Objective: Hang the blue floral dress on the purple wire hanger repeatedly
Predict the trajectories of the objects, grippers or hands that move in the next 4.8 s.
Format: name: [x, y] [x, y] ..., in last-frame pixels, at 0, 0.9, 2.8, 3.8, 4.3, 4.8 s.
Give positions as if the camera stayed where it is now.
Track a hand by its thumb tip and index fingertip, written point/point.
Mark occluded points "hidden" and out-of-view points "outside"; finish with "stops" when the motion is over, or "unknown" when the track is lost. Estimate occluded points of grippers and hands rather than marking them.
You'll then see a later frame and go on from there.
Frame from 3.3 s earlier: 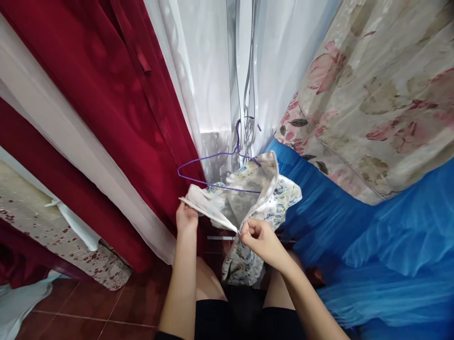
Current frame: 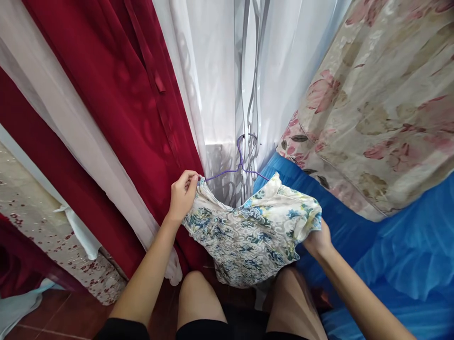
blue floral dress: [248, 231] [251, 230] [258, 242] [257, 229] [258, 224] [258, 223]
purple wire hanger: [239, 176] [209, 176] [260, 180] [266, 181] stops

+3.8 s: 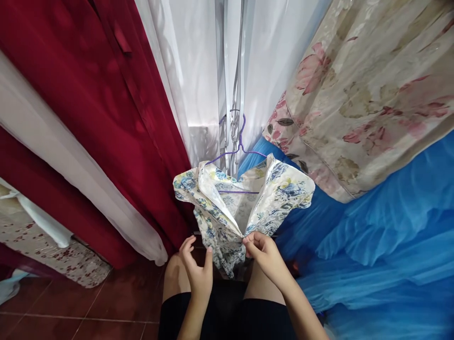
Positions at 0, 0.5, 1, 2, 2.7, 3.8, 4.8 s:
blue floral dress: [238, 212] [238, 208] [236, 207] [252, 202] [251, 244] [227, 207] [214, 222]
purple wire hanger: [240, 162] [240, 162] [240, 162] [240, 162] [240, 162] [241, 162] [240, 173]
left hand: [211, 246]/[200, 237] [242, 245]/[244, 250] [240, 253]/[244, 256] [196, 197]/[197, 202] [250, 227]/[254, 230] [181, 174]/[184, 173] [195, 166]/[195, 151]
right hand: [243, 236]/[246, 248] [247, 229]/[252, 241] [250, 178]/[249, 184] [238, 217]/[241, 224] [257, 230]/[234, 239] [252, 186]/[250, 183] [252, 207]/[255, 191]

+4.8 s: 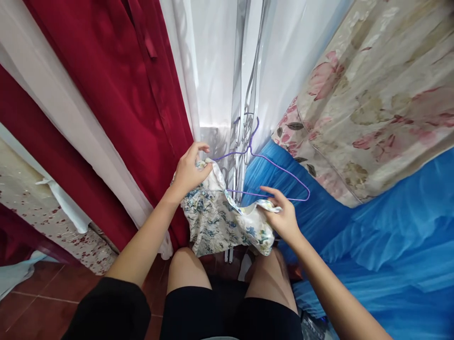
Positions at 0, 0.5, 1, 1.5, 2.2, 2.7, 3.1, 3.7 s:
blue floral dress: [223, 217] [246, 209] [247, 209] [249, 198] hidden hidden [219, 217] [223, 212]
purple wire hanger: [250, 172] [245, 162] [248, 158] [263, 145] hidden hidden [237, 160] [237, 160]
left hand: [208, 163]/[209, 149] [200, 161]/[201, 160] [192, 174]/[190, 166] [183, 157]/[178, 142] unknown
right hand: [260, 205]/[263, 190] [298, 196]/[295, 199] [314, 185]/[294, 190] [337, 182]/[325, 185] [338, 323]/[263, 258] [298, 278]/[265, 254] [246, 235]/[244, 234] [237, 225]/[241, 238]

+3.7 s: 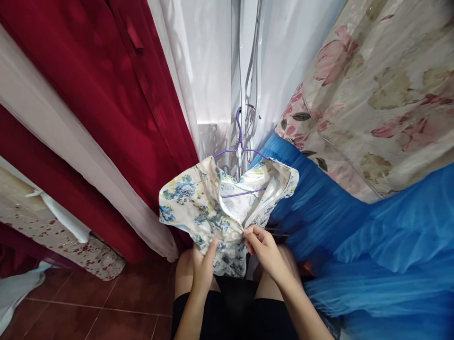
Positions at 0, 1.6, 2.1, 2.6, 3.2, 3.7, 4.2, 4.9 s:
blue floral dress: [227, 215] [235, 198] [251, 204] [270, 239] [275, 231] [249, 214] [241, 204] [250, 202]
purple wire hanger: [240, 161] [240, 161] [240, 161] [240, 161] [240, 161] [235, 160] [237, 159] [220, 145]
left hand: [210, 240]/[204, 233] [197, 157]/[198, 160] [198, 194]/[199, 199] [279, 244]/[274, 247] [246, 234]/[242, 241] [203, 209]/[196, 216] [185, 161]/[182, 151] [196, 165]/[196, 168]
right hand: [243, 230]/[248, 243] [240, 198]/[244, 205] [250, 226]/[255, 234] [279, 240]/[259, 240] [315, 183]/[320, 193] [274, 168]/[267, 162] [283, 171]/[267, 161] [334, 150]/[304, 154]

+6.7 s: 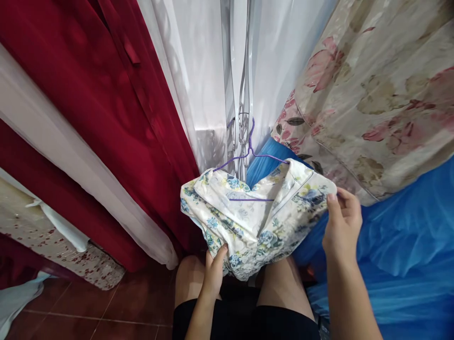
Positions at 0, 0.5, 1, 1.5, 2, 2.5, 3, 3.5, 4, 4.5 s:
blue floral dress: [252, 225] [245, 218] [248, 213] [250, 206] [248, 209] [250, 214] [247, 206] [270, 221] [289, 259] [274, 279]
left hand: [224, 245]/[220, 238] [224, 246]/[221, 241] [221, 242]/[213, 233] [249, 244]/[251, 250] [243, 221]/[244, 213] [241, 178]/[243, 182] [178, 179]/[180, 178] [219, 206]/[220, 207] [266, 238]/[271, 244] [246, 264]/[236, 268]
right hand: [333, 198]/[337, 195] [248, 237]/[249, 248] [252, 245]/[254, 255] [259, 208]/[261, 217] [257, 185]/[256, 190] [247, 189]/[251, 195] [239, 230]/[250, 236] [276, 248]/[285, 257] [260, 253]/[253, 245] [285, 275]/[299, 279]

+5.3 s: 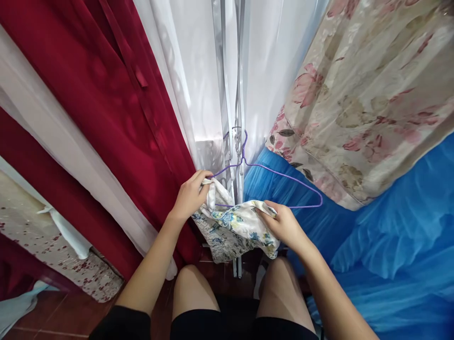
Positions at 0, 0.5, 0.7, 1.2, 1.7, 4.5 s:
blue floral dress: [233, 227] [248, 229] [249, 232] [251, 230] [245, 224] [229, 226]
purple wire hanger: [247, 183] [251, 177] [251, 177] [243, 177] [241, 174] [234, 179]
left hand: [207, 185]/[212, 179] [204, 187]/[210, 184] [203, 188]/[210, 186] [191, 180]/[193, 178] [185, 199]/[184, 196] [216, 251]/[217, 249]
right hand: [258, 210]/[261, 219] [298, 204]/[298, 188] [299, 200]/[312, 172] [304, 202]/[301, 209] [313, 198]/[287, 196] [239, 258]/[245, 269]

